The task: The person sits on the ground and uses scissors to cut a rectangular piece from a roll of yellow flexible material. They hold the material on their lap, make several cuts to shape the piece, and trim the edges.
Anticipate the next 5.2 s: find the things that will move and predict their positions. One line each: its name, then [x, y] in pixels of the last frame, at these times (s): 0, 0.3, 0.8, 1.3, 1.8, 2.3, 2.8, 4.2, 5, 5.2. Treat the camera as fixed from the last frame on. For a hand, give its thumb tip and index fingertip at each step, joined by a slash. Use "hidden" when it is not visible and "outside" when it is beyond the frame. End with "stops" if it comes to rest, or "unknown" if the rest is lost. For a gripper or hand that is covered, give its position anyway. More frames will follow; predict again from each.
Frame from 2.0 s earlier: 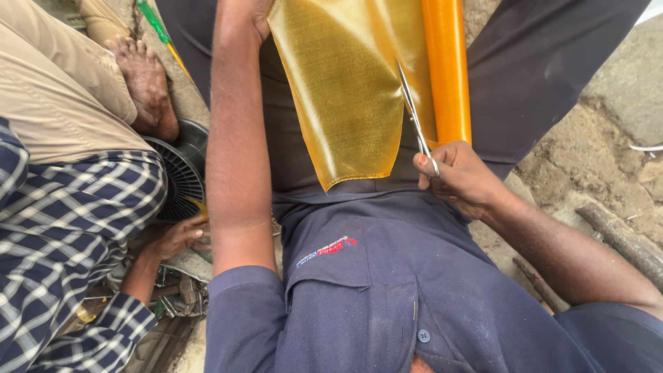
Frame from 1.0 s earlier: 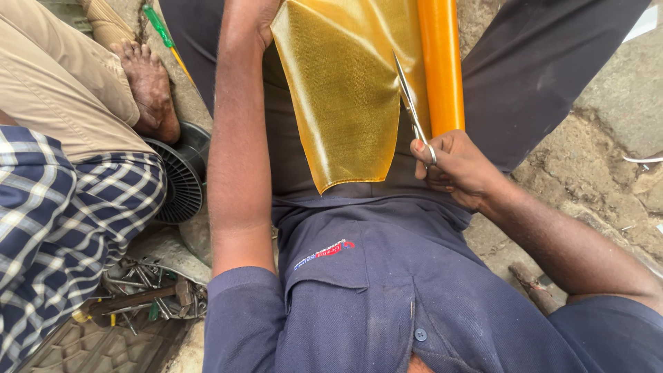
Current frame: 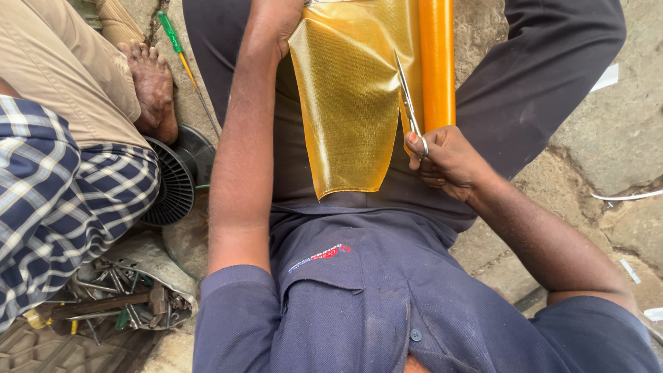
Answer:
large silver scissors: [409, 107] [413, 95] [413, 81] [414, 65] [415, 49] [410, 35] [406, 31] [410, 29] [433, 252] [515, 228]
roll of orange-yellow film: [437, 67] [437, 67] [437, 67] [437, 67] [437, 67] [437, 67] [437, 67] outside [495, 131] [514, 114]
translucent yellow film strip: [348, 95] [352, 92] [356, 84] [365, 73] [366, 61] [362, 49] [360, 36] outside [401, 93] [417, 129]
small printed beige card template: [334, 1] outside outside outside outside outside outside outside [376, 207] [384, 212]
left hand: outside outside outside outside outside outside outside outside [352, 194]/[358, 185] [363, 199]/[368, 190]
right hand: [411, 134]/[418, 163] [415, 121]/[422, 152] [417, 106]/[423, 138] [414, 88]/[422, 120] [415, 66]/[423, 102] [410, 48]/[416, 84] [402, 42]/[410, 78] [385, 53]/[394, 37] [418, 257]/[437, 252] [490, 224]/[498, 209]

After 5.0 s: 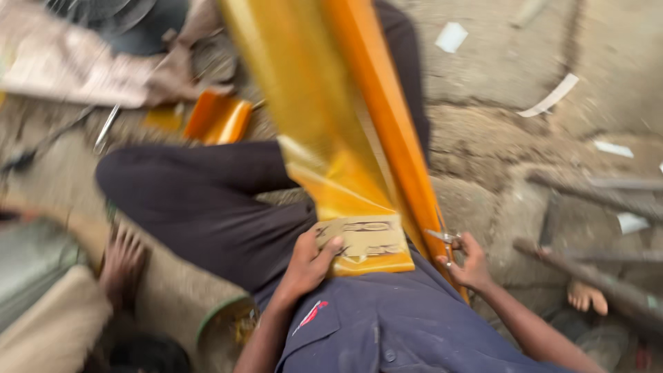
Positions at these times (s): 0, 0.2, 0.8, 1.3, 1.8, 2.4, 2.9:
large silver scissors: [448, 239] [485, 180] [389, 216] [417, 149] [327, 85] [350, 38] [327, 64]
roll of orange-yellow film: [392, 130] [345, 137] stops
translucent yellow film strip: [321, 140] [351, 157] [325, 143] [338, 129] [323, 144] [320, 94] [250, 108]
small printed beige card template: [363, 237] [371, 236] [367, 210] [383, 136] [311, 104] [303, 80] [297, 59]
left hand: [336, 239]/[338, 228] [347, 238]/[348, 227] [332, 216]/[338, 216] [303, 124]/[302, 115] [270, 122]/[277, 112] [254, 62]/[262, 52] [186, 86]/[187, 72]
right hand: [438, 251]/[451, 237] [462, 190]/[463, 173] [389, 204]/[394, 193] [416, 144]/[419, 134] [340, 99]/[342, 86] [352, 98]/[353, 93] [318, 74]/[322, 55]

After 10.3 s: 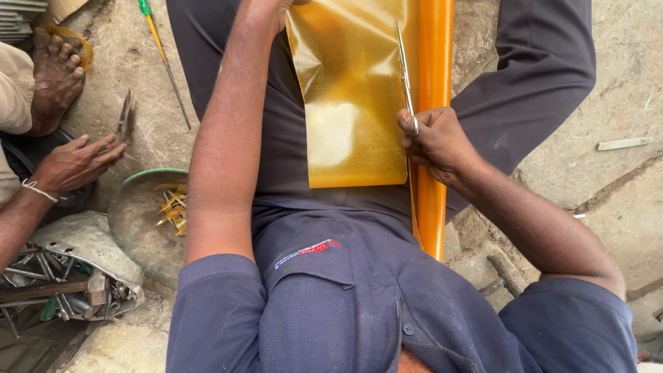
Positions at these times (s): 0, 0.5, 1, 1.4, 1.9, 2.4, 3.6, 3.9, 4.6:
large silver scissors: [407, 85] [408, 61] [409, 47] [411, 35] [411, 18] [407, 3] [516, 13] outside outside
translucent yellow film strip: hidden hidden hidden hidden hidden [360, 64] [343, 65] [328, 61] [355, 51]
right hand: [403, 111]/[414, 143] [404, 88]/[415, 122] [404, 71]/[420, 104] [408, 56]/[423, 91] [406, 38]/[424, 76] [403, 23]/[416, 63] [500, 33]/[470, 70] [476, 12]/[443, 47] outside/[428, 32]

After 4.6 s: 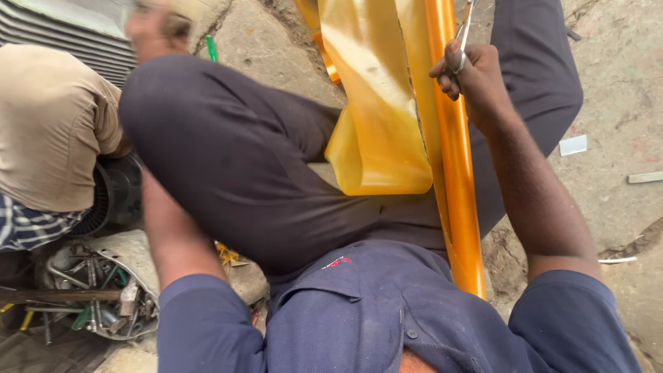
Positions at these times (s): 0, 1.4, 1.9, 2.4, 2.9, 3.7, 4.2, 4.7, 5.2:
large silver scissors: [465, 29] [437, 85] [429, 49] [432, 39] [441, 19] outside outside outside outside
translucent yellow film strip: [375, 93] [374, 47] [379, 43] [383, 43] [388, 37] [394, 32] [395, 22] [390, 20] [393, 16]
small printed beige card template: [140, 16] [242, 38] stops
left hand: outside [350, 45]/[360, 57] [355, 48]/[363, 62] [360, 47]/[367, 62] [370, 45]/[377, 57] [377, 46]/[384, 59] [382, 47]/[386, 63] [377, 44]/[387, 53] [381, 46]/[391, 57]
right hand: [451, 44]/[437, 77] [435, 110]/[448, 146] [424, 65]/[435, 103] [427, 57]/[441, 93] [438, 37]/[455, 71] outside/[465, 27] outside outside outside

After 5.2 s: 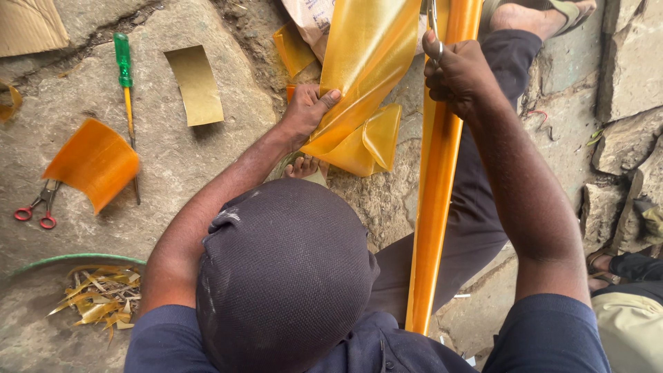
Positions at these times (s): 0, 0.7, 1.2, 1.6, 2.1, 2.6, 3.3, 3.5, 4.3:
large silver scissors: [433, 21] outside [445, 93] [446, 159] [448, 226] [488, 223] [418, 204] [404, 198] [568, 173]
roll of orange-yellow film: [440, 155] [440, 155] [440, 155] [440, 155] [435, 148] [490, 173] [451, 170] [436, 162] [543, 186]
translucent yellow film strip: [365, 78] [371, 68] [372, 68] [350, 79] [306, 80] [296, 75] [227, 39] [221, 22] outside
left hand: [339, 92]/[344, 103] [345, 96]/[351, 106] [345, 100]/[350, 109] [316, 117]/[322, 124] [282, 75]/[278, 60] [248, 33]/[235, 17] [194, 12]/[195, 4] [183, 1]/outside outside
right hand: [430, 28]/[441, 64] outside/[450, 15] outside outside [414, 223]/[433, 225] [460, 224]/[482, 227] [404, 204]/[417, 214] [397, 194]/[405, 206] [501, 176]/[516, 124]

